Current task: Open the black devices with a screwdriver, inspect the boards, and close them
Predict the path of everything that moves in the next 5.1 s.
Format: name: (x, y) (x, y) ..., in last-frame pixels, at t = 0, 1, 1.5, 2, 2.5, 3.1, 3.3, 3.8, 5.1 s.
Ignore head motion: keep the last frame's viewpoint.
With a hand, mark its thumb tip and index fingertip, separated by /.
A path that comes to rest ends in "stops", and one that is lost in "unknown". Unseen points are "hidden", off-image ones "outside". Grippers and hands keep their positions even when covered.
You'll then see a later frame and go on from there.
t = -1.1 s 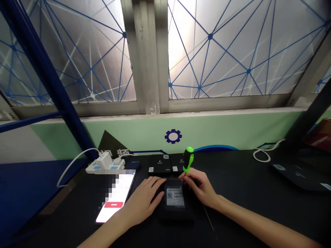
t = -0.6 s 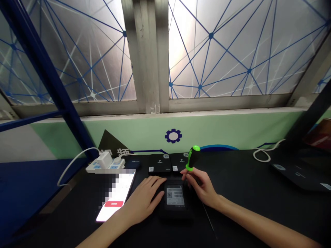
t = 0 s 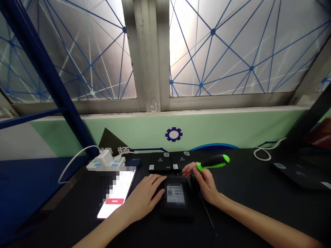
green and black screwdriver: (207, 165) (203, 193) (208, 181) (210, 180) (212, 172) (205, 167) (185, 164) (188, 169) (188, 168)
black box device with a large white label: (176, 196) (176, 196) (177, 198) (175, 206) stops
left hand: (164, 190)/(169, 178) (166, 194)/(171, 177) (165, 194)/(167, 176) (162, 200)/(149, 211) (164, 194)/(151, 207) stops
right hand: (195, 168)/(188, 176) (185, 185)/(185, 190) (192, 170)/(189, 181) (194, 168)/(193, 181) (194, 163)/(200, 180) (183, 163)/(193, 179) (172, 165)/(184, 176) (179, 182)/(186, 181) (185, 178)/(182, 185)

